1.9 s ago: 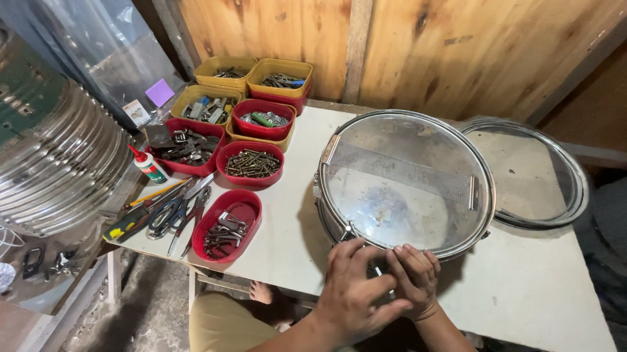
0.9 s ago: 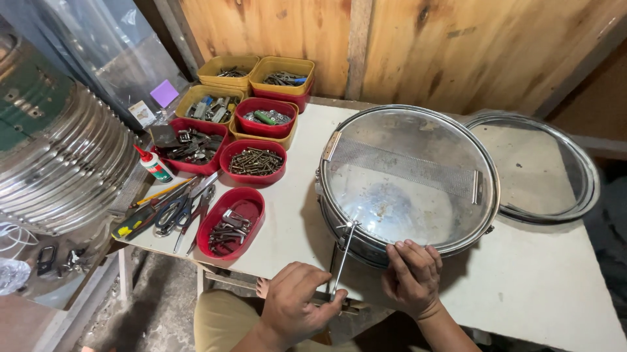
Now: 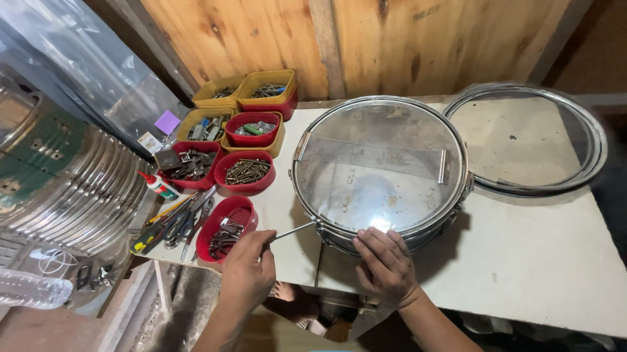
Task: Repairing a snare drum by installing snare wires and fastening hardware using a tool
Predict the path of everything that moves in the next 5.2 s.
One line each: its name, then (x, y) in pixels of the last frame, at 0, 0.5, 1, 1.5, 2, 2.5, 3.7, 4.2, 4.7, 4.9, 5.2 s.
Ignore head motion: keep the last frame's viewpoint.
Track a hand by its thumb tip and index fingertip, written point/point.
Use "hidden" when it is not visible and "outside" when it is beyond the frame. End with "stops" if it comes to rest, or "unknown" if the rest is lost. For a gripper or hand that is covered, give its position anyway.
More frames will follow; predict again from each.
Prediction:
snare drum: (379, 173) (379, 175) (379, 175) (379, 175) (379, 175) (379, 175) (358, 183) (361, 182) (353, 176) stops
metal socket wrench: (288, 234) (300, 244) (277, 241) (269, 216) (261, 193) (254, 174) (345, 274) (351, 279) (329, 278) (333, 278) (335, 285)
left hand: (263, 251)/(272, 232) (287, 259)/(288, 253) (285, 246)/(280, 237) (309, 225)/(301, 227) (300, 218)/(303, 215) (264, 191)/(264, 191) (342, 291)/(362, 272) (347, 297)/(354, 293) (333, 294)/(329, 300) (331, 295)/(338, 294) (332, 301)/(339, 287)
right hand: (361, 260)/(355, 241) (348, 240)/(336, 192) (387, 241)/(368, 202) (412, 233)/(418, 226) (404, 244)/(391, 233) (355, 271)/(354, 263) (445, 165)/(424, 165) (455, 195)/(447, 194) (433, 189)/(437, 176) (447, 170)/(436, 169) (441, 217)/(441, 195)

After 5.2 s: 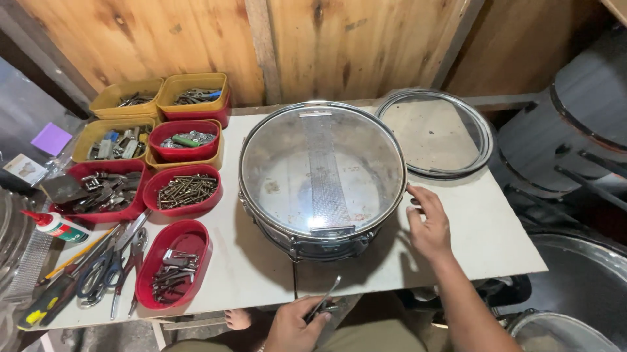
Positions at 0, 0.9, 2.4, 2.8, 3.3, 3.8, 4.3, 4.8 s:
metal socket wrench: (325, 296) (387, 225) (377, 239) (386, 252) (372, 259) (348, 239) (408, 200) (388, 240)
left hand: (327, 314)/(330, 297) (372, 238)/(365, 234) (371, 255)/(368, 255) (389, 284)/(383, 254) (375, 291)/(368, 258) (326, 243)/(323, 237) (406, 214)/(413, 206) (419, 288)/(418, 286)
right hand: (412, 208)/(408, 189) (405, 261)/(398, 241) (396, 247)/(391, 230) (393, 238)/(384, 215) (403, 221)/(401, 199) (383, 208)/(411, 186) (384, 210)/(399, 192) (390, 211)/(412, 188)

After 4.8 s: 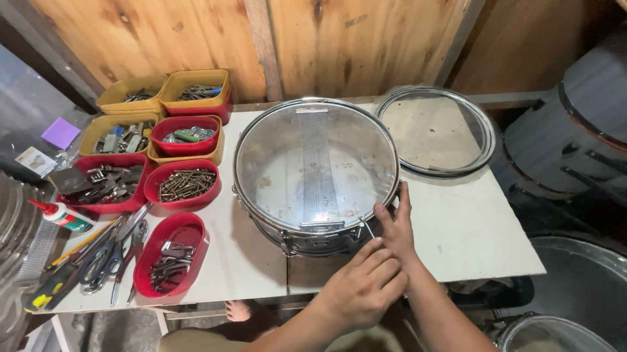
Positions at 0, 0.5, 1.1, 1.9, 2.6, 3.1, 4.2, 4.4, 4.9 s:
metal socket wrench: (370, 233) (373, 241) (377, 250) (334, 235) (317, 293) (320, 287) (344, 245) hidden hidden
left hand: (397, 280)/(399, 278) (387, 288)/(394, 282) (401, 295)/(408, 287) (317, 240)/(316, 238) (303, 304)/(310, 299) (329, 293)/(315, 283) (344, 252)/(345, 244) (360, 225)/(358, 219) (364, 236)/(361, 233)
right hand: (380, 205)/(404, 183) (361, 229)/(359, 215) (344, 223)/(354, 210) (373, 215)/(357, 213) (358, 243)/(367, 239) (353, 234)/(355, 236) (355, 239)/(357, 241) stops

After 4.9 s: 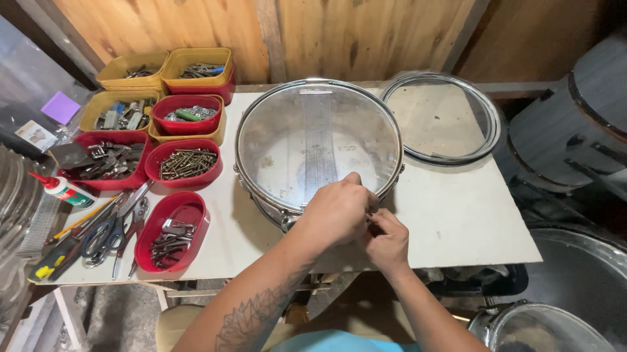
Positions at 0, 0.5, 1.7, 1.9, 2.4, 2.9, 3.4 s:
short metal bolt: hidden hidden hidden (324, 188) (244, 240) (255, 226) (255, 226)
left hand: (369, 218)/(365, 215) (371, 216)/(367, 212) (364, 191)/(353, 190) (326, 195)/(316, 198) (247, 240)/(245, 240) (248, 260)/(242, 254) (119, 260)/(116, 254)
right hand: (361, 224)/(359, 223) (358, 233)/(359, 228) (353, 220)/(359, 221) (357, 221)/(359, 218) (361, 217)/(365, 217) (359, 214)/(371, 213) (363, 215)/(369, 214)

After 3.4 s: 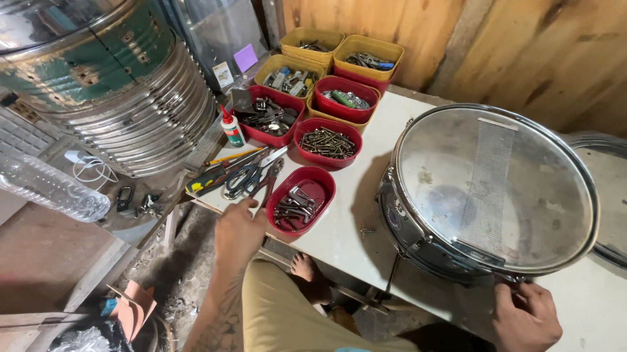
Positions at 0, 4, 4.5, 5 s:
yellow tub of hardware with a blue piece: (368, 59) (325, 147) (308, 182) (311, 183)
left hand: (262, 211)/(257, 203) (337, 188)/(330, 182) (312, 233)/(306, 224) (268, 215)/(261, 205)

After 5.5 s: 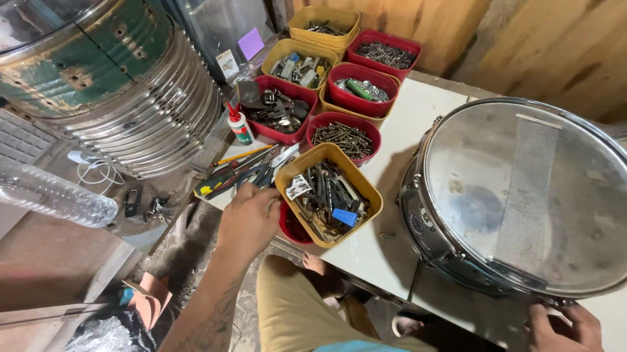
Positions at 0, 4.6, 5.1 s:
left hand: (276, 205)/(280, 193) (350, 215)/(344, 218) (348, 215)/(340, 214)

